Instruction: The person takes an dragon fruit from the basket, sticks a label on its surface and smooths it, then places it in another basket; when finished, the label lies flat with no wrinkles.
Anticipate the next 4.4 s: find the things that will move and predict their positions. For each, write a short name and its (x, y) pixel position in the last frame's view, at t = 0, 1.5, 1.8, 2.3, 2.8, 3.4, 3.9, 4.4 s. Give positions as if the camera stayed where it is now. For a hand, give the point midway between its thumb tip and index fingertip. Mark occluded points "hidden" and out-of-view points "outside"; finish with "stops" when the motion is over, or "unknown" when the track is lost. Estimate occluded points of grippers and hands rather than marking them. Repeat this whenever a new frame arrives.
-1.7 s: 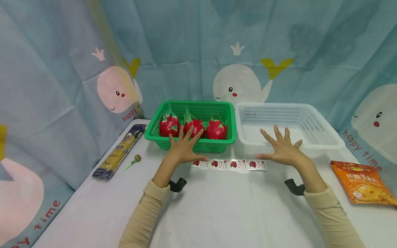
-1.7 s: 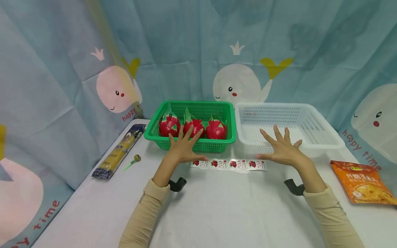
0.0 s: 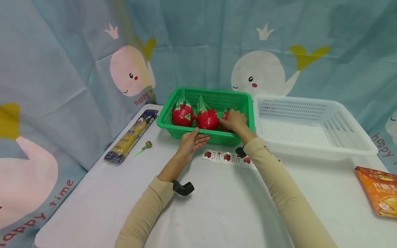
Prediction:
red dragon fruit: (226, 121) (257, 141) (253, 178) (248, 181) (250, 178) stops
white label backing strip: (238, 159) (238, 159) (238, 159) (238, 159) (238, 159) (241, 157) (240, 156) (253, 155)
red and white fruit sticker: (212, 155) (212, 155) (212, 155) (212, 155) (212, 155) (212, 155) (215, 151) (230, 150)
red and white fruit sticker: (231, 158) (231, 158) (231, 158) (231, 158) (231, 158) (231, 158) (235, 155) (246, 154)
left hand: (197, 131) (196, 131) (196, 129) (197, 128) (196, 128) (201, 143) (206, 142) (221, 139)
right hand: (223, 119) (252, 130) (245, 170) (238, 178) (258, 156) (259, 158) (263, 164) (259, 149)

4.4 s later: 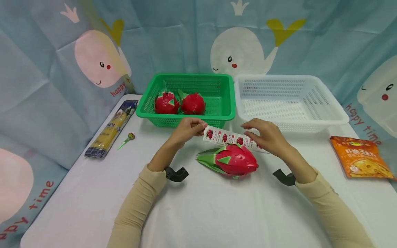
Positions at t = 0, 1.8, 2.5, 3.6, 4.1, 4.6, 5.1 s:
white label backing strip: (235, 138) (227, 140) stops
red and white fruit sticker: (213, 135) (237, 132) (234, 132) (244, 160) stops
red and white fruit sticker: (228, 138) (216, 139) stops
right hand: (241, 132) (235, 127) (243, 130) (245, 154) (243, 158) (247, 163) (247, 159)

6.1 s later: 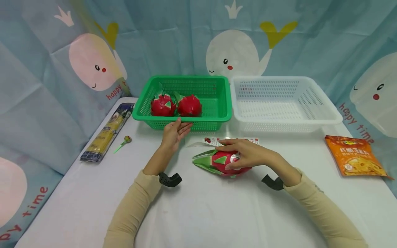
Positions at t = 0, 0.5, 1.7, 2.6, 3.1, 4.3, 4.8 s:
red dragon fruit: (228, 163) (243, 144) (299, 113) stops
red dragon fruit: (189, 107) (189, 107) (189, 107) (189, 107) (189, 107) (203, 106) (209, 83)
red and white fruit sticker: (235, 161) (254, 143) (300, 113) (304, 112) stops
left hand: (177, 119) (178, 119) (178, 120) (179, 113) (179, 97) (196, 105) (202, 84)
right hand: (218, 159) (235, 138) (300, 104) (296, 125) (297, 124) (303, 121) (303, 122)

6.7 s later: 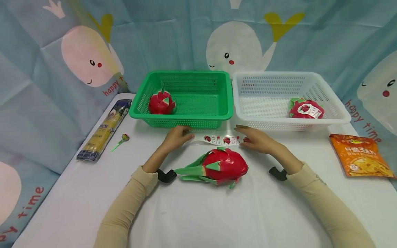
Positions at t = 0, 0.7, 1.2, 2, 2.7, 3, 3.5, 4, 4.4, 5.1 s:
white label backing strip: (222, 140) (224, 146) (231, 140) (228, 140) (222, 142) stops
red and white fruit sticker: (212, 139) (217, 146) (223, 139) (225, 140) (238, 128) (234, 134) (233, 143) (234, 149) (237, 165) (234, 164)
left hand: (189, 133) (196, 143) (202, 131) (201, 132) (189, 133) (203, 130) (225, 138) (222, 153) (223, 171) (226, 166)
right hand: (235, 138) (243, 145) (240, 137) (218, 138) (235, 121) (231, 128) (229, 133) (237, 146) (234, 155) (229, 154)

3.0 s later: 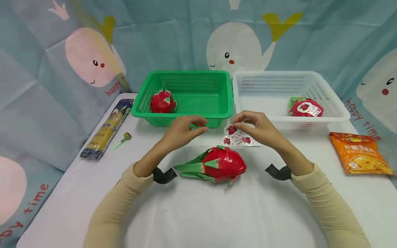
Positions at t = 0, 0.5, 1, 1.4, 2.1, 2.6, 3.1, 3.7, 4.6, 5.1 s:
red and white fruit sticker: (234, 132) (233, 141) (234, 146) (237, 163) (234, 162) (234, 161) (234, 161) (234, 159) (234, 162) (233, 164)
left hand: (203, 128) (225, 135) (222, 150) (223, 167) (226, 163) (227, 166) (225, 169) (229, 167) (220, 157) (184, 119)
right hand: (231, 126) (229, 131) (237, 143) (234, 152) (229, 151) (234, 148) unknown

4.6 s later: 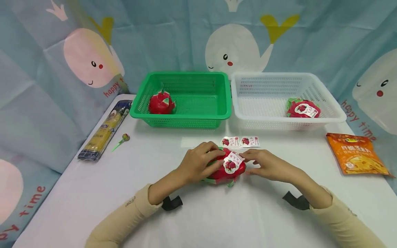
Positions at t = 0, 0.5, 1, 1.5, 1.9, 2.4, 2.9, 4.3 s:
red dragon fruit: (224, 165) (221, 166) (219, 168) (222, 167) (230, 158) (271, 92) (279, 104) (274, 108)
red and white fruit sticker: (233, 163) (232, 165) (231, 165) (230, 166) (242, 162) (280, 99) (284, 107) (279, 108)
left hand: (218, 157) (183, 120) (168, 116) stops
right hand: (238, 164) (216, 155) (205, 170) (210, 162) (221, 150) (270, 81) (280, 93) (282, 99)

